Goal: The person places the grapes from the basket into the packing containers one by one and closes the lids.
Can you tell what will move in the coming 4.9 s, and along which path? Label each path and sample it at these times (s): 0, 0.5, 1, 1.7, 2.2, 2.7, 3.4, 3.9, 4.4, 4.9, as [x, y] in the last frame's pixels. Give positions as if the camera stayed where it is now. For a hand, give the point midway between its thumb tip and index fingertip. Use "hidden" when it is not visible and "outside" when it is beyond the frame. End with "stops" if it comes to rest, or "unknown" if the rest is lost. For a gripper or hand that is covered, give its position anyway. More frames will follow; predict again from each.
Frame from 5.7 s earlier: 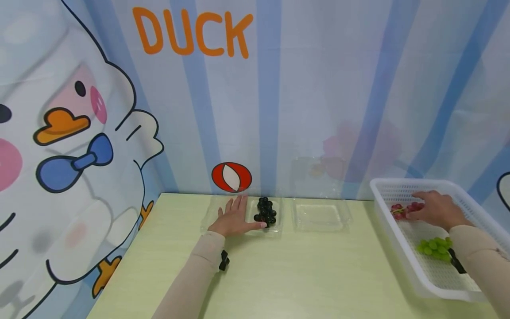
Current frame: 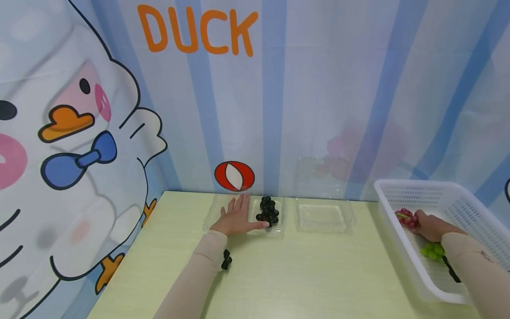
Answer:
bunch of red grapes: hidden hidden [416, 218] [418, 215] [419, 213] [423, 211] [428, 211] [428, 208] [427, 204] [418, 199]

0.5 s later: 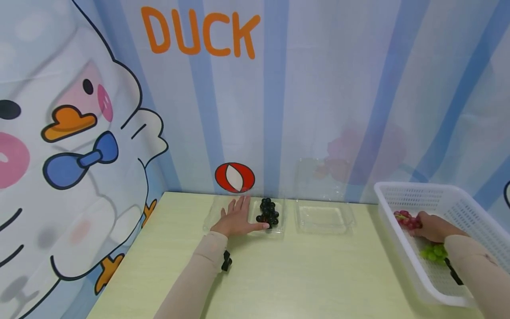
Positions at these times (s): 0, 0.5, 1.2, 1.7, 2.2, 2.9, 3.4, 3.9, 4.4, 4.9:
bunch of red grapes: hidden [416, 220] [418, 218] [418, 215] [422, 213] [427, 213] [427, 210] [427, 207] [418, 201] [406, 196]

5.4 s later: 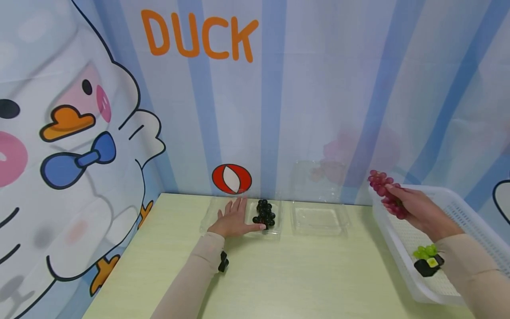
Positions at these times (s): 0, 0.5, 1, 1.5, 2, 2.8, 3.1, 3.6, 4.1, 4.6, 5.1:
bunch of red grapes: [387, 194] [374, 195] [362, 195] [352, 196] [343, 195] [316, 197] [305, 199] [292, 202] [282, 206] [273, 208] [273, 207]
right hand: [373, 186] [360, 188] [350, 189] [340, 191] [332, 189] [305, 192] [296, 193] [283, 196] [274, 201] [268, 203] [268, 202]

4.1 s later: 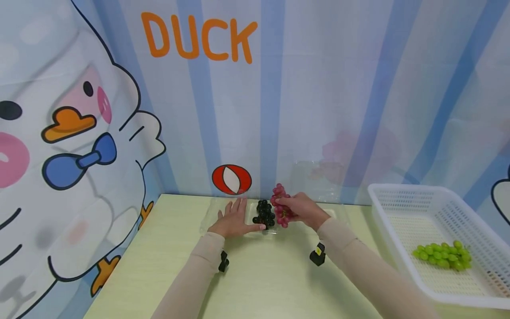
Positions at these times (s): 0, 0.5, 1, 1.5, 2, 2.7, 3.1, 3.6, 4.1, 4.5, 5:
bunch of red grapes: [281, 206] [273, 208] [273, 207] [271, 209] [271, 210] stops

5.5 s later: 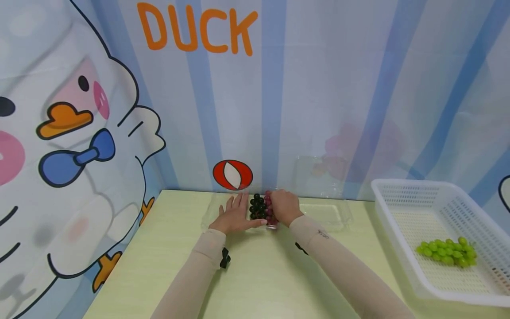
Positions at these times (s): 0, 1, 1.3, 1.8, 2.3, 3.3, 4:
right hand: [272, 201] [273, 199] [277, 194] [278, 189] stops

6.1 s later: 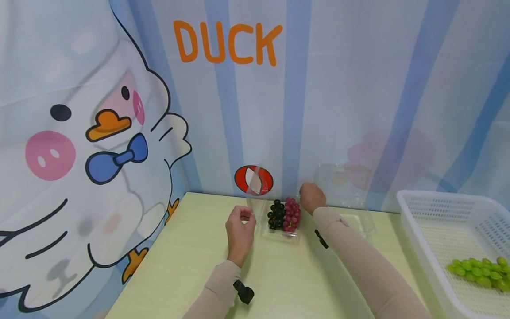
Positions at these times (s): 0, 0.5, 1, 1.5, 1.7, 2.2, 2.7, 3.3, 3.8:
left hand: [252, 209] [256, 211] [261, 214] [265, 216] [266, 217] [268, 219] [271, 223] [270, 223] [269, 217]
right hand: [298, 194] [298, 193] [298, 194] [296, 194] [296, 191] [299, 181] [299, 185] [299, 193] [296, 193]

